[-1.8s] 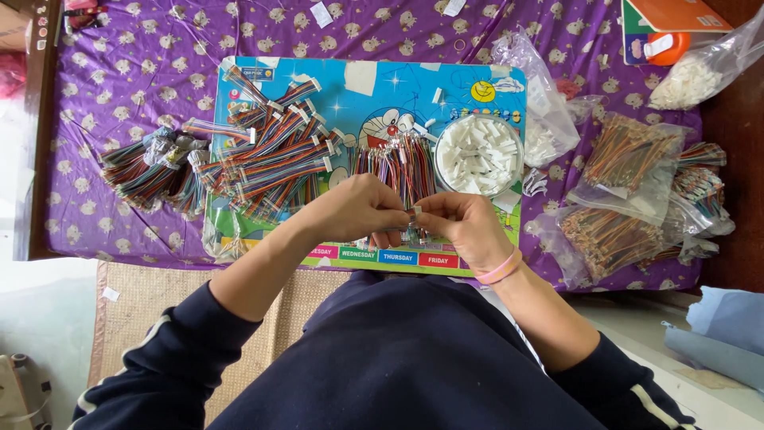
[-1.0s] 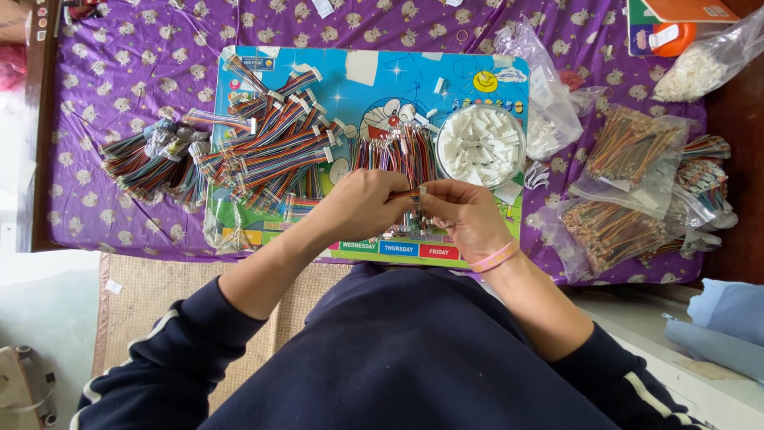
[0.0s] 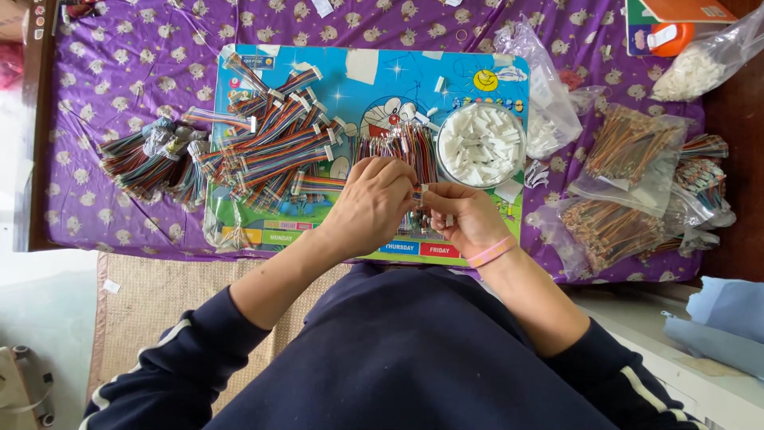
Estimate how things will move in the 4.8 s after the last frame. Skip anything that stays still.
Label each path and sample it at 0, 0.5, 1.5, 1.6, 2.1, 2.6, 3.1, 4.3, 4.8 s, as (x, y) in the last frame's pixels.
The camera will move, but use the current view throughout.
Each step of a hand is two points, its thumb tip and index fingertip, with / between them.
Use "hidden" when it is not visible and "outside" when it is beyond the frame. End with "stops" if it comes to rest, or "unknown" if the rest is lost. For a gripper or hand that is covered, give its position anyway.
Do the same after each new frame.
multicolored ribbon cable: (361, 188) (276, 155) (277, 158) (277, 158) (277, 158) hidden hidden hidden hidden
multicolored ribbon cable: hidden hidden (418, 145) (411, 135) (388, 148) (391, 162) (395, 232) (380, 221) (379, 225)
small white connector housing: (425, 189) (332, 141) hidden hidden hidden hidden hidden hidden hidden
left hand: (416, 201)/(402, 201) (328, 140)/(321, 141) (430, 200)/(434, 197) (424, 199)/(437, 197) (410, 181)/(417, 187) (376, 107)/(388, 104) (440, 185)/(438, 200) (427, 199)/(430, 204) (428, 209)/(425, 220)
right hand: (423, 195)/(423, 191) (433, 203)/(443, 208) (430, 204)/(423, 206) (424, 207)/(421, 208) (425, 211)/(427, 213) (423, 226)/(425, 234) (426, 155)/(415, 159) (451, 181)/(437, 169) (440, 194)/(428, 185)

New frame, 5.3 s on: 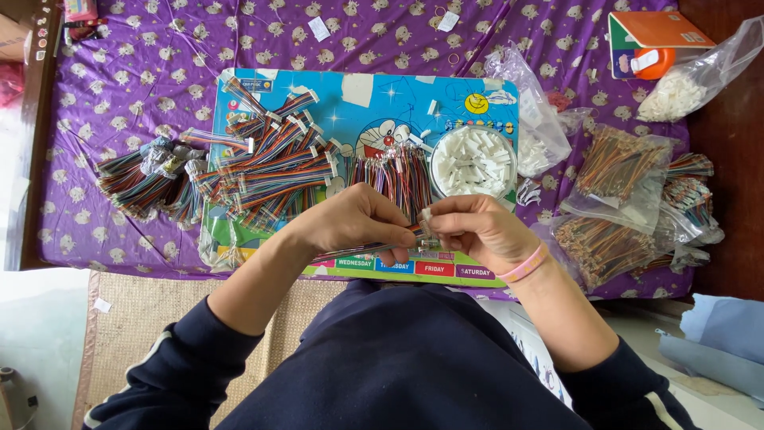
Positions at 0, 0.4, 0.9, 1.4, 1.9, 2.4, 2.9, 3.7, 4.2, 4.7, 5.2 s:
multicolored ribbon cable: (361, 248) (358, 245) (354, 241) (354, 235) (357, 237) (353, 238) (358, 235) (358, 238) (352, 219) (353, 203) (364, 189)
small white connector housing: (426, 215) (426, 219) (422, 217) (421, 216) (417, 218) (417, 217) (418, 218) (419, 218) (418, 215) (421, 203) (428, 197)
left hand: (413, 243)/(414, 247) (412, 243)/(415, 242) (409, 239)/(411, 238) (408, 234)/(409, 234) (412, 228)/(412, 237) (404, 220)/(407, 233) (393, 206)/(399, 218) (409, 221)/(411, 230) (406, 218)/(410, 228) (409, 206)/(396, 222) (424, 210)/(408, 196)
right hand: (432, 224)/(425, 214) (436, 228)/(425, 214) (432, 227)/(419, 214) (428, 225)/(420, 214) (416, 226)/(414, 215) (415, 224)/(414, 215) (420, 223)/(416, 217) (417, 227)/(415, 218) (411, 225)/(409, 219) (418, 213)/(418, 206) (428, 202)/(427, 199)

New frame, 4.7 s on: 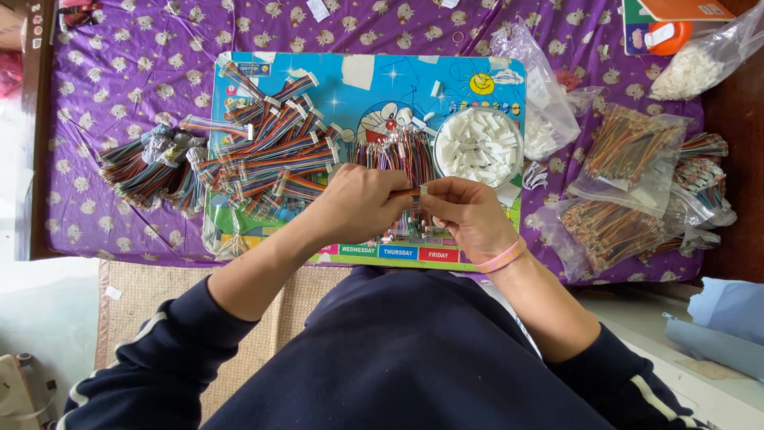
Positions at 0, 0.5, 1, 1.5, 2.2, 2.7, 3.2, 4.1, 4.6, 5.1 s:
multicolored ribbon cable: (351, 192) (362, 178) (350, 203) (274, 166) (270, 165) (270, 165) hidden hidden hidden hidden
multicolored ribbon cable: hidden hidden hidden hidden (397, 153) (386, 165) (411, 235) (378, 226) (378, 223) (371, 227)
left hand: (410, 194)/(398, 210) (426, 198)/(410, 183) (415, 202)/(406, 203) (322, 162)/(321, 145) (420, 202)/(422, 218) (397, 159)/(410, 167) (448, 200)/(438, 217) (425, 189)/(426, 196) (422, 198)/(423, 203) (421, 209)/(424, 213)
right hand: (420, 200)/(421, 193) (431, 189)/(430, 185) (420, 198)/(417, 193) (422, 224)/(438, 225) (414, 213)/(411, 216) (416, 227)/(424, 233) (443, 171)/(435, 193) (432, 153)/(421, 195) (434, 184)/(418, 163) (430, 191)/(413, 171)

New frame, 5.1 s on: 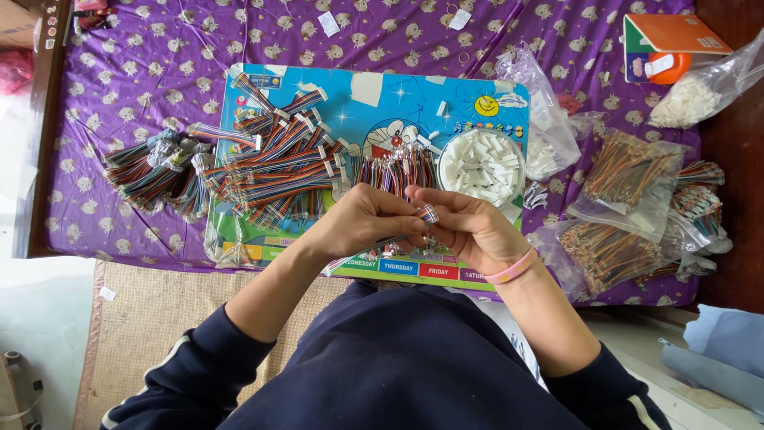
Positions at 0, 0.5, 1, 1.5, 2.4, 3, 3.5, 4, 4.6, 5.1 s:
multicolored ribbon cable: (376, 244) (365, 247) (362, 248) (361, 245) (362, 240) (362, 242) (362, 240) (363, 238) (358, 229) (360, 226)
left hand: (427, 229)/(429, 233) (414, 239)/(415, 242) (411, 243)/(415, 244) (410, 242)/(415, 241) (412, 238)/(413, 238) (417, 239)/(415, 240) (420, 231)/(421, 247) (413, 218)/(408, 234) (414, 228)/(416, 243) (414, 220)/(404, 236)
right hand: (434, 211)/(419, 191) (435, 227)/(426, 214) (436, 228)/(425, 215) (438, 228)/(426, 215) (433, 229)/(427, 219) (430, 228)/(427, 222) (424, 229)/(423, 223) (426, 231)/(426, 225) (419, 232)/(420, 228) (422, 226)/(423, 220)

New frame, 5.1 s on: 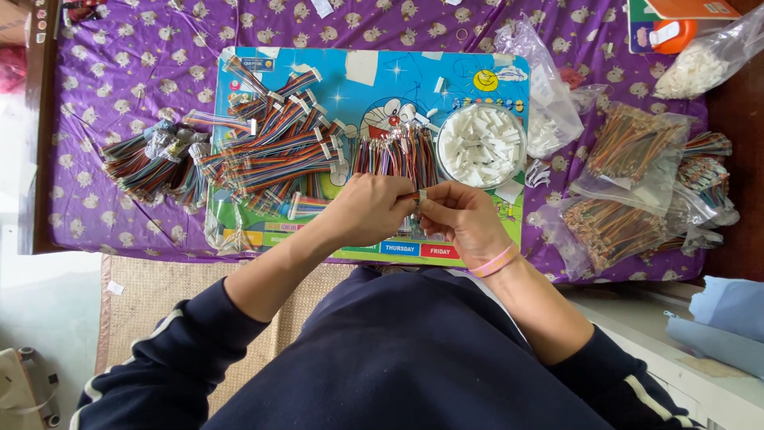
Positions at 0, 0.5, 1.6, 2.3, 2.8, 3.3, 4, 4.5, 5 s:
multicolored ribbon cable: (357, 203) (361, 198) (284, 178) (284, 178) (284, 178) (284, 178) (284, 178) hidden hidden
multicolored ribbon cable: hidden hidden (372, 184) (367, 164) (396, 160) (422, 138) (379, 153) (372, 183) (366, 244)
handful of white plastic connectors: hidden hidden (481, 143) (492, 126) (497, 129) (467, 193) hidden hidden hidden
small white connector housing: (423, 195) (425, 190) (332, 181) hidden hidden hidden hidden hidden hidden
left hand: (413, 197)/(403, 214) (413, 200)/(401, 208) (415, 237)/(399, 202) (358, 167)/(364, 168) (381, 174)/(388, 170) (412, 178)/(414, 178) (398, 179)/(402, 197) (363, 131)/(374, 128) (416, 206)/(414, 218)
right hand: (422, 204)/(422, 199) (426, 199)/(427, 192) (449, 156)/(459, 147) (487, 99)/(478, 109) (517, 102)/(502, 96) (445, 161)/(434, 180) (401, 218)/(405, 220) (393, 243)/(395, 249) (386, 178)/(384, 196)

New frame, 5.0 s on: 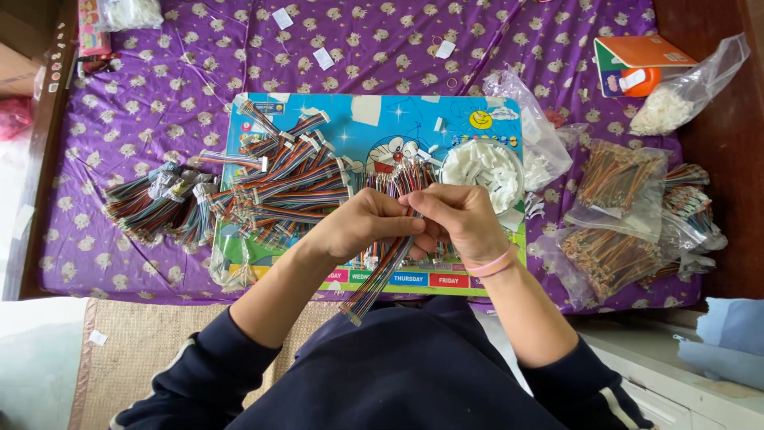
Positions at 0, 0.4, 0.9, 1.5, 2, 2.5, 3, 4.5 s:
multicolored ribbon cable: (383, 263) (376, 240) (377, 236) (378, 246) (372, 241) (369, 237) (371, 236) (350, 229)
handful of white plastic connectors: hidden (453, 237) (450, 232) (446, 243) (457, 249) (471, 239) (472, 240) (448, 255)
left hand: (430, 226)/(428, 237) (422, 211)/(425, 214) (416, 210)/(420, 210) (419, 225)/(425, 229) (418, 220)/(424, 225) (417, 233)/(422, 236) (419, 234)/(421, 238) (399, 239)/(400, 240)
right hand: (403, 197)/(401, 214) (433, 190)/(432, 225) (440, 188)/(415, 192) (425, 206)/(421, 208) (426, 226)/(417, 222) (441, 224)/(431, 211) (441, 225)/(431, 212) (418, 233)/(408, 228)

